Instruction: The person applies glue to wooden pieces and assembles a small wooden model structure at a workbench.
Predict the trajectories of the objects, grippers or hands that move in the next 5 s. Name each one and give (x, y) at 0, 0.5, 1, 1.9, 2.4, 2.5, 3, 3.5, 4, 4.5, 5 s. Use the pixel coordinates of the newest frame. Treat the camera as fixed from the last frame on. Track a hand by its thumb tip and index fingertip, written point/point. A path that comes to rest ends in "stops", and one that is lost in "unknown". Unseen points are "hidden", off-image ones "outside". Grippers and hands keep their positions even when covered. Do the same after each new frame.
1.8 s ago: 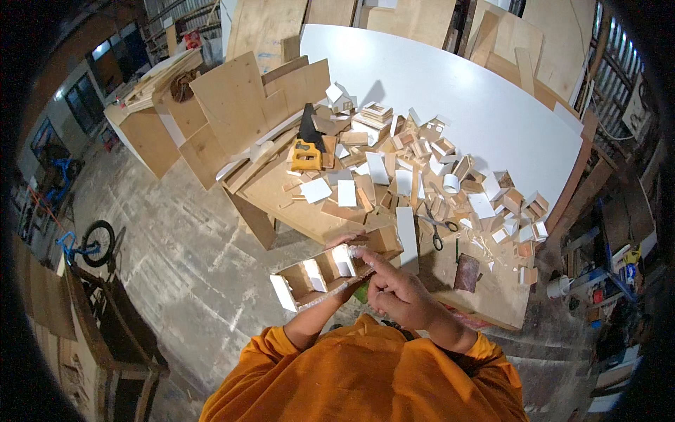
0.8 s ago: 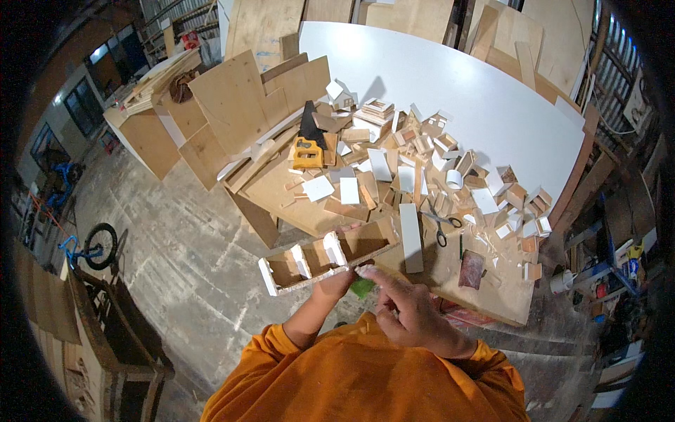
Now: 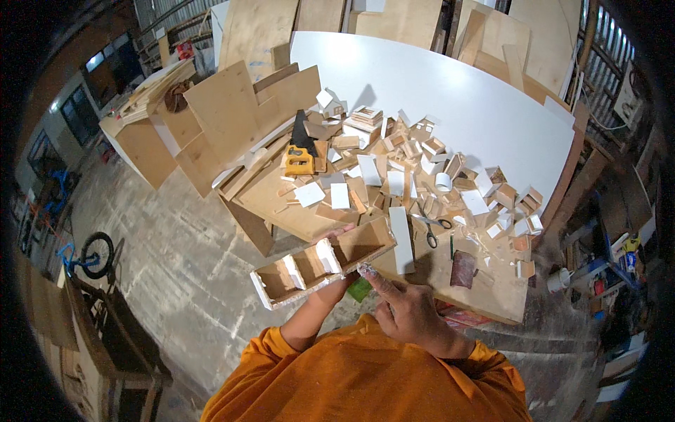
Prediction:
wooden model with compartments: (323, 263) (322, 261) (313, 255) (308, 237) (315, 242) (316, 240) (314, 236) (320, 240) (310, 237) (337, 257) (338, 261)
green plastic glue cup: (360, 288) (364, 290) (351, 290) (345, 274) (353, 276) (354, 274) (349, 272) (353, 276) (349, 266) (372, 271) (371, 273)
left hand: (364, 261)/(348, 231) (366, 266)/(344, 234) (352, 270)/(332, 234) (334, 239)/(334, 235) (349, 244)/(341, 233) (349, 243)/(343, 234) (340, 237)/(337, 236) (352, 244)/(344, 236) (347, 240)/(327, 216) (364, 250)/(349, 222) (352, 248)/(354, 226)
right hand: (384, 301)/(368, 266) (392, 297)/(382, 257) (408, 279)/(400, 244) (365, 305)/(356, 277) (362, 298)/(365, 298) (363, 297)/(365, 298) (360, 300)/(362, 296) (365, 302)/(366, 302) (377, 307)/(367, 269) (358, 312)/(336, 256) (357, 299)/(332, 254)

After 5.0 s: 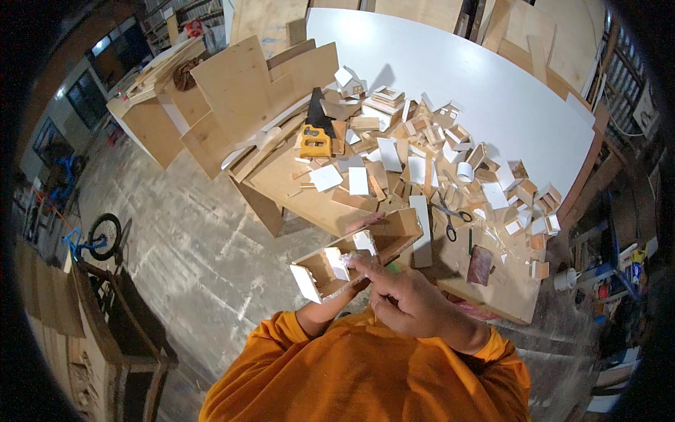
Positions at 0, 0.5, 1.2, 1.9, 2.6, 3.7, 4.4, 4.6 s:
wooden model with compartments: (356, 254) (355, 251) (351, 253) (353, 248) (362, 253) (340, 229) (354, 244) (352, 238)
green plastic glue cup: (391, 269) (385, 275) (384, 265) (384, 262) (391, 267) (376, 261) (385, 278) (383, 275)
left hand: (373, 242)/(375, 218) (391, 254)/(369, 217) (390, 245)/(366, 208) (394, 236)/(366, 205) (399, 242)/(373, 211) (367, 227)/(372, 229) (388, 259)/(374, 228) (385, 251)/(371, 227)
right hand: (378, 301)/(354, 253) (371, 315)/(352, 271) (379, 314)/(366, 279) (355, 341)/(341, 299) (360, 356)/(347, 298) (384, 296)/(384, 281) (377, 306)/(381, 294) (375, 301)/(379, 288)

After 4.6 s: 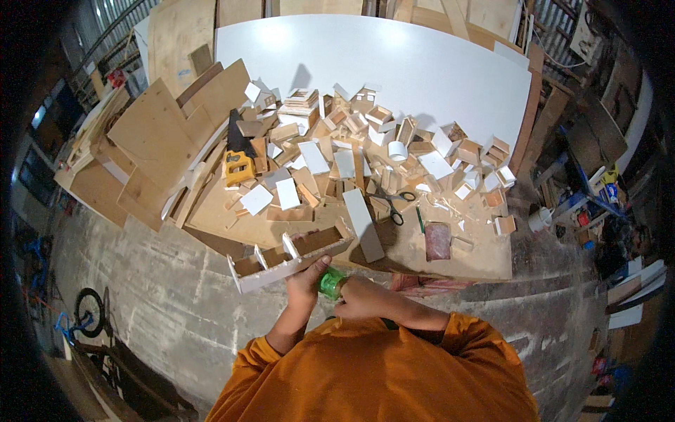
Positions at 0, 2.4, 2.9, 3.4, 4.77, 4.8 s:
wooden model with compartments: (291, 255) hidden hidden hidden (284, 267) (284, 267)
right hand: (337, 308)/(338, 294) (321, 339)/(290, 305) (327, 327)/(295, 302) (333, 310)/(306, 275) (375, 259)/(363, 236) (376, 259)/(362, 236)

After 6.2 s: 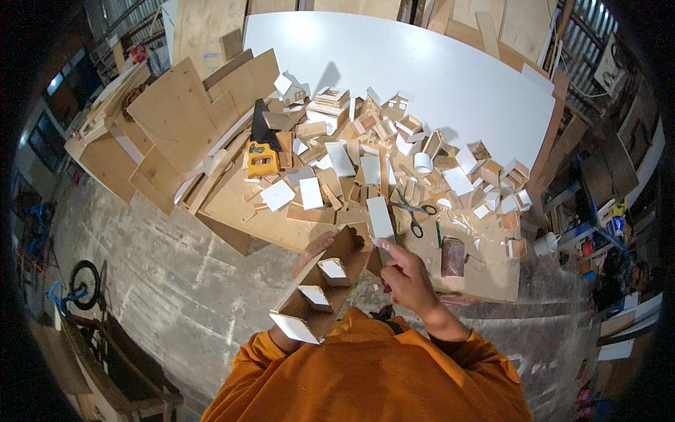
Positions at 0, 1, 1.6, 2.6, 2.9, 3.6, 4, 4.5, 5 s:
wooden model with compartments: (322, 284) (298, 244) (277, 266) (330, 268) (329, 270) (328, 273) (323, 273) (322, 270) (309, 261)
green plastic glue cup: (353, 287) (339, 265) (408, 236) (441, 223) stops
long white rectangular panel: (382, 227) (382, 227) (382, 227) (382, 227) (383, 235) (332, 258) (326, 262) (324, 262) (312, 251)
left hand: (352, 255)/(337, 233) (322, 242)/(328, 236) (303, 262)/(303, 252) (346, 291)/(347, 277) (347, 296)/(347, 280) (353, 297)/(357, 277) (353, 298)/(355, 270) (348, 296)/(350, 268) (327, 286)/(331, 261)
right hand: (386, 266)/(379, 239) (343, 292)/(376, 234) (398, 246)/(433, 216) (393, 248)/(408, 212) (390, 248)/(396, 214) (358, 285)/(366, 217) (352, 288)/(362, 220) (350, 279)/(361, 214) (356, 298)/(364, 227)

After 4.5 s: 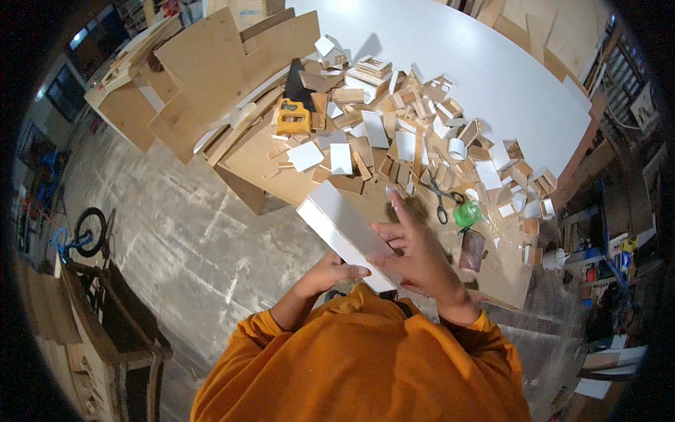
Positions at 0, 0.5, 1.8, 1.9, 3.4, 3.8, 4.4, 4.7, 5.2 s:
wooden model with compartments: (344, 241) (332, 230) (385, 238) (387, 239) (402, 231) (406, 228) (408, 234) stops
long white rectangular panel: (354, 232) (343, 219) (387, 244) (389, 246) hidden hidden hidden hidden hidden
left hand: (365, 273)/(371, 244) (347, 258)/(353, 233) (345, 253)/(340, 206) (352, 251)/(344, 202) (373, 241)/(370, 208) (378, 251)/(374, 210) (412, 219)/(411, 204) (407, 223)/(410, 208) (408, 223)/(410, 209)
right hand: (374, 255)/(396, 188) (378, 276)/(399, 202) (417, 261)/(440, 221) (418, 262)/(443, 220) (417, 252)/(455, 220) (430, 243)/(471, 227) (430, 232)/(457, 219) (428, 228)/(454, 214) (427, 227)/(452, 214)

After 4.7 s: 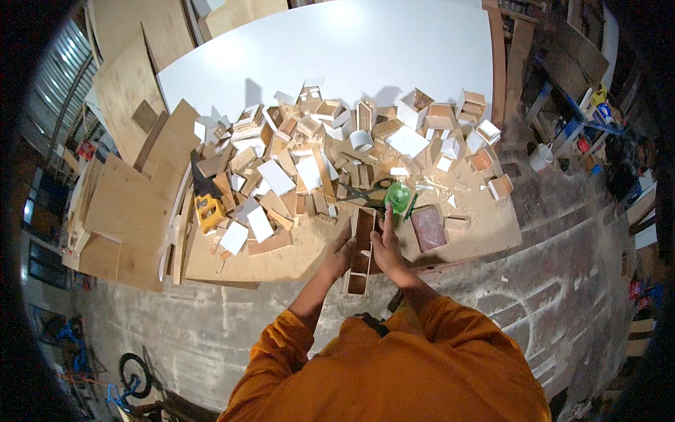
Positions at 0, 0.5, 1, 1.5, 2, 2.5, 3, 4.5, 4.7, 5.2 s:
wooden model with compartments: (360, 251) (363, 252) (364, 248) (366, 248) (362, 247) (345, 242) stops
left hand: (353, 239)/(351, 221) (354, 239)/(351, 222) (357, 238)/(355, 223) (352, 239)/(349, 221) (368, 295)/(333, 261) (323, 281)/(304, 255) (313, 273)/(298, 246) (320, 277)/(301, 246) (312, 281)/(299, 247) (313, 275)/(300, 249)
right hand: (374, 232)/(390, 204) (371, 232)/(389, 204) (375, 232)/(395, 207) (379, 225)/(395, 205) (377, 271)/(394, 239) (381, 240)/(392, 194) (378, 236)/(369, 193) (380, 241)/(372, 199) stops

